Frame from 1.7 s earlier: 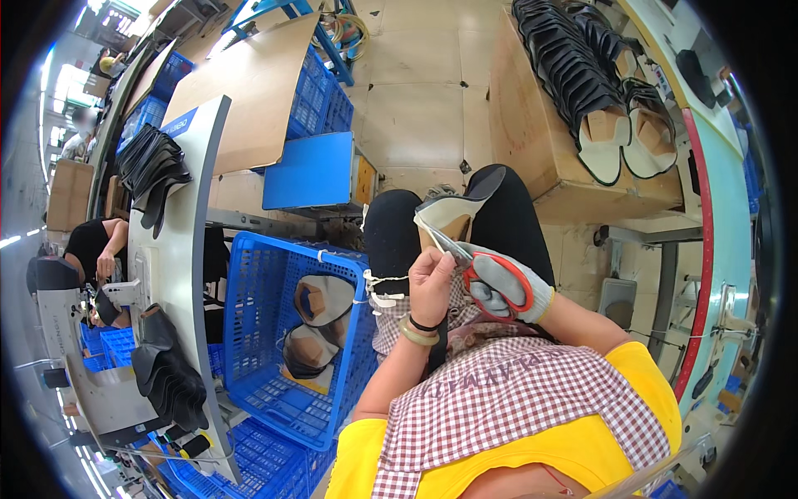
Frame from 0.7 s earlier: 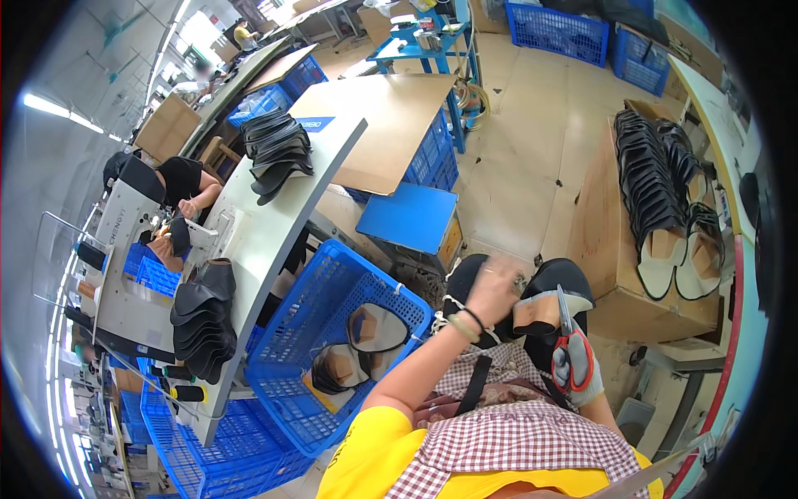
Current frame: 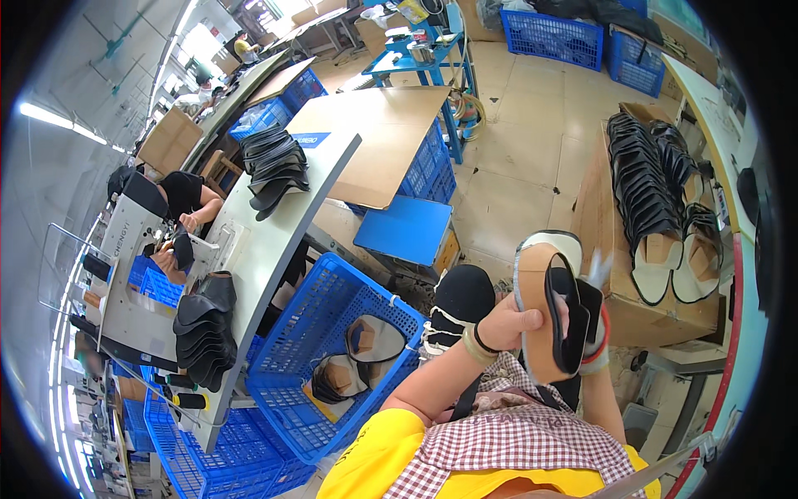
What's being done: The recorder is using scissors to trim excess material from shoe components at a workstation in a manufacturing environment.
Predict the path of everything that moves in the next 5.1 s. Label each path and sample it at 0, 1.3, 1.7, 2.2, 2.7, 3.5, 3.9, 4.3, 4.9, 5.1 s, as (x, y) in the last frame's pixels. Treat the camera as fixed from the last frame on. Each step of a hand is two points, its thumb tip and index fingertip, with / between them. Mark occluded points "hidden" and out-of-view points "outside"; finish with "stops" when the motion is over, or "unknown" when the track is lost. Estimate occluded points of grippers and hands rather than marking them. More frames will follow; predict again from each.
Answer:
red-handled scissors: (600, 306) (682, 343) (654, 320) (658, 280) (701, 298) (674, 264) (527, 281) (565, 277) (556, 261) (556, 258)
black and cream shoe upper: (551, 302) (665, 283) (659, 271) stops
black and cream shoe upper: (374, 338) (374, 338) (374, 338) (374, 338) (374, 338) (381, 337) (342, 312) (495, 309) (538, 319) (545, 315)
left hand: (535, 315)/(560, 312) (609, 272)/(609, 238) (527, 276)/(528, 268) (376, 298)/(374, 293) (369, 348)/(356, 348) (374, 344)/(367, 336) (346, 343)/(339, 329) (460, 293)/(461, 279) (483, 307)/(478, 296) (507, 339)/(507, 331)
right hand: (582, 293)/(562, 284) (671, 316)/(690, 309) (658, 305)/(656, 310) (659, 282)/(664, 292) (702, 285)/(707, 294) (663, 248)/(672, 230) (510, 285)/(515, 248) (541, 273)/(553, 244) (557, 256)/(560, 255) (559, 256)/(561, 255)

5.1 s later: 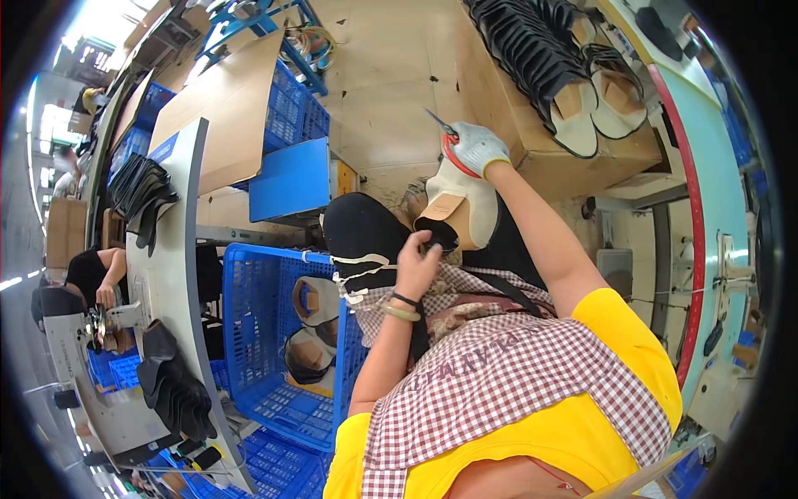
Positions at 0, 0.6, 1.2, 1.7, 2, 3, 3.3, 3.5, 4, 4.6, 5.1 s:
red-handled scissors: (451, 142) (503, 139) (508, 242) (488, 247) (486, 255) (489, 266) (487, 261) (488, 250) (504, 269) (505, 260) (506, 257)
black and cream shoe upper: (459, 206) (431, 203) (456, 173) (448, 165) (441, 164) (445, 184) (441, 186) (443, 190) (431, 213) (425, 208) (433, 225)
left hand: (437, 245)/(433, 236) (435, 215)/(436, 220) (428, 216)/(428, 214) (429, 241)/(428, 239) (433, 241)/(432, 239) (457, 247)/(458, 246) (460, 253)/(461, 253) (468, 266)/(467, 269) (444, 302)/(443, 299) (461, 240)/(455, 245) (474, 257)/(469, 258)
right hand: (453, 139)/(457, 137) (482, 139)/(499, 121) (517, 234)/(485, 232) (493, 241)/(465, 243) (491, 244)/(465, 249) (494, 245)/(475, 253) (492, 239)/(476, 249) (491, 230)/(482, 244) (503, 259)/(488, 255) (503, 250)/(489, 248) (502, 251)/(490, 246)

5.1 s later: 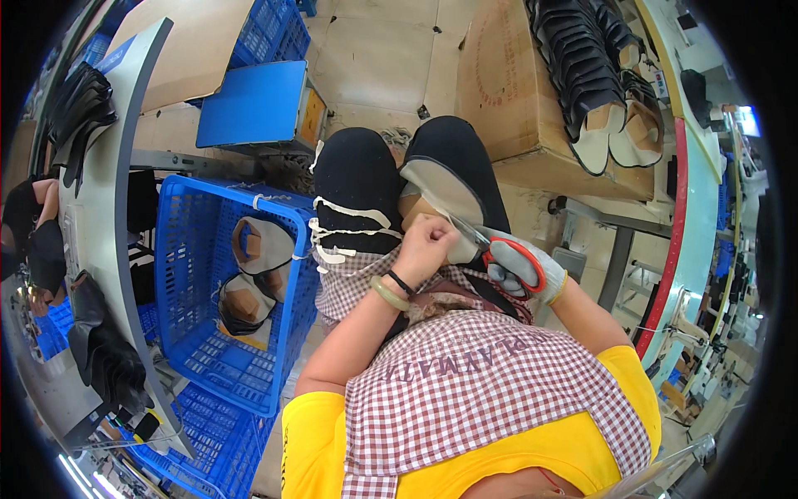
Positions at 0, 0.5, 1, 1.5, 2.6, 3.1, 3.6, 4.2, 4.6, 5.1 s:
red-handled scissors: (496, 252) (494, 239) (504, 241) (495, 237) (494, 249) (488, 240) (491, 225) (478, 217) (459, 213) (460, 210)
black and cream shoe upper: (440, 206) (441, 201) (467, 185) (458, 185) (466, 197) (460, 197) (460, 195) (460, 192) (466, 189) (458, 185)
left hand: (456, 238)/(449, 237) (463, 250)/(457, 250) (470, 260)/(470, 257) (442, 249)/(433, 251) (454, 211)/(450, 208) (446, 213)/(440, 212) (444, 220)/(440, 219) (443, 246)/(438, 242) (417, 223)/(411, 224) (410, 163)/(405, 169)
right hand: (498, 247)/(478, 233) (484, 227)/(483, 241) (498, 233)/(484, 221) (498, 222)/(481, 222) (497, 238)/(485, 245) (487, 229)/(471, 220) (487, 210)/(481, 226) (475, 200)/(459, 211) (452, 203)/(440, 193) (453, 199)/(442, 190)

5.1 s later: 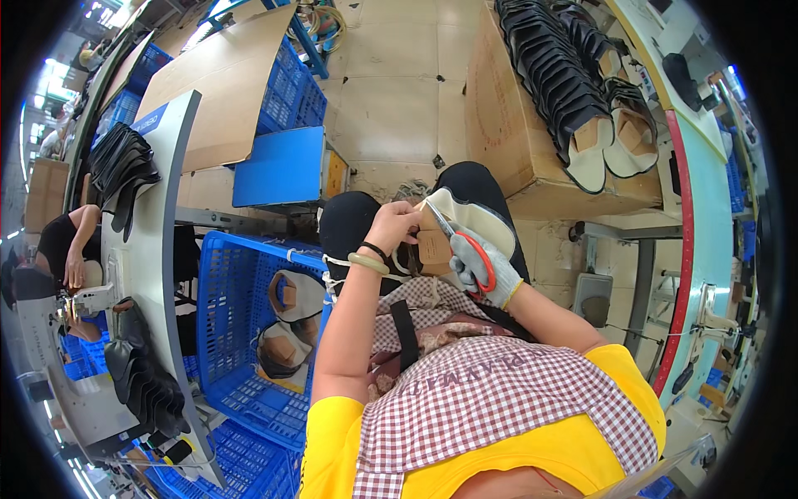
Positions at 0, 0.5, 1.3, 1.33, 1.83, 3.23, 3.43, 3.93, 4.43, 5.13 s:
red-handled scissors: (464, 249) (443, 249) (490, 284) (492, 283) (511, 263) (498, 210) (506, 240) (611, 204) (591, 165) (584, 127)
black and cream shoe upper: (464, 227) (431, 200) (447, 225) (448, 225) (454, 230) (433, 261) (441, 245) (580, 173) (573, 149) (563, 114)
left hand: (419, 213)/(415, 219) (391, 221)/(393, 227) (463, 290)/(460, 291) (463, 292)/(461, 294) (348, 239)/(339, 215) (412, 255)/(421, 232) (394, 217)/(402, 206) (549, 198)/(561, 173) (546, 173)/(560, 146) (531, 129)/(537, 103)
right hand: (455, 240)/(447, 233) (446, 236)/(422, 233) (505, 257)/(479, 275) (507, 258)/(481, 276) (510, 244)/(503, 263) (475, 228)/(462, 195) (505, 241)/(497, 202) (604, 194)/(620, 191) (585, 160)/(599, 162) (582, 126)/(595, 127)

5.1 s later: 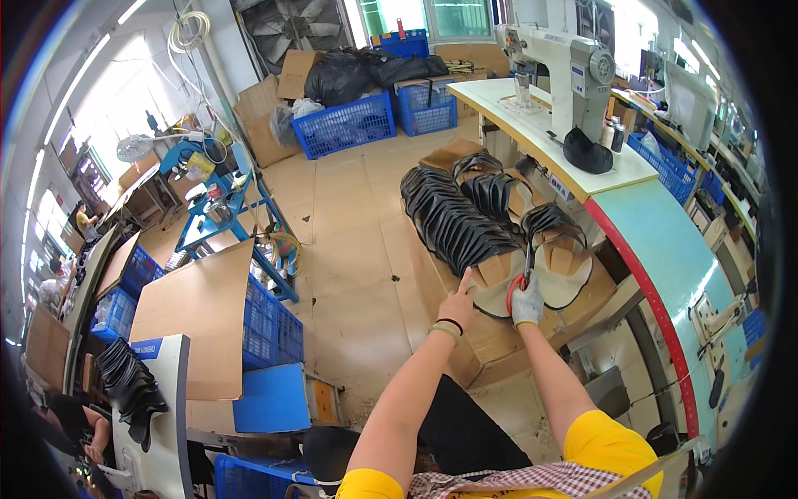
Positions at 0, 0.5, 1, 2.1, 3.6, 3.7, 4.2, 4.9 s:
red-handled scissors: (520, 282) (545, 291) (444, 394) (415, 422) (457, 348) (475, 356) (482, 452) (457, 460)
black and cream shoe upper: (497, 282) (517, 291) (522, 310) stops
black and cream shoe upper: outside outside outside outside (404, 416) (400, 414) (395, 418) (394, 419)
left hand: (474, 315)/(471, 287) (343, 386)/(343, 379) outside outside (418, 454)/(412, 455) (413, 448)/(405, 447) (407, 444)/(407, 439) (399, 455)/(399, 454)
right hand: (517, 283)/(530, 273) (545, 286)/(554, 285) (438, 396)/(431, 373) (407, 426)/(405, 400) (438, 355)/(454, 334) (458, 354)/(470, 335) (483, 452)/(458, 444) (453, 453)/(432, 455)

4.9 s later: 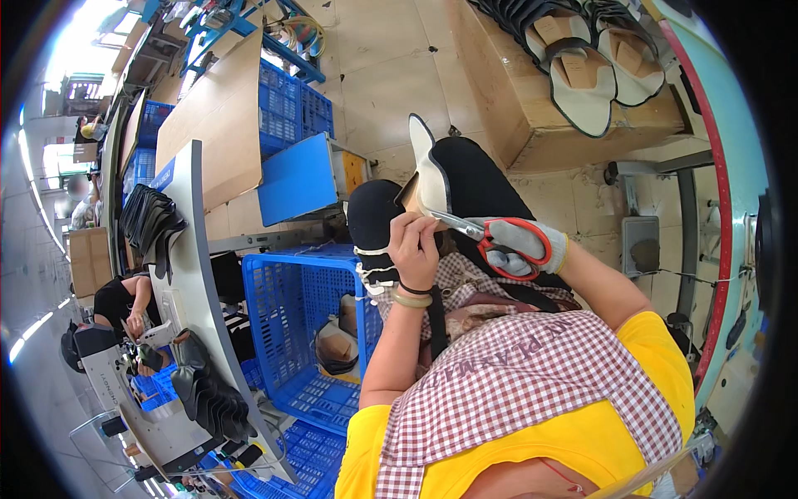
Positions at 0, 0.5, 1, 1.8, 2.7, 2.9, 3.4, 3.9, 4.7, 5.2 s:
red-handled scissors: (496, 240) (491, 252) (495, 254) (518, 261) (520, 259) (521, 256) (515, 236) (503, 227) (516, 230) (512, 228)
black and cream shoe upper: (426, 176) (435, 174) (440, 180) (464, 204) (466, 205) (469, 204) (465, 205) (465, 202) (470, 195) (473, 193)
left hand: (430, 223)/(429, 221) (434, 220)/(437, 219) (469, 236)/(471, 237) (473, 300)/(469, 296) (477, 236)/(472, 237) (484, 239)/(479, 240) (489, 251)/(484, 250) (475, 240)/(464, 233) (448, 192)/(447, 192) (449, 188)/(444, 186)
right hand: (493, 227)/(467, 229) (495, 231)/(469, 233) (496, 237)/(477, 235) (515, 250)/(503, 237) (517, 244)/(501, 239) (514, 250)/(504, 235) (503, 222)/(503, 234) (491, 215)/(484, 211) (517, 215)/(501, 218) (508, 215)/(500, 218)

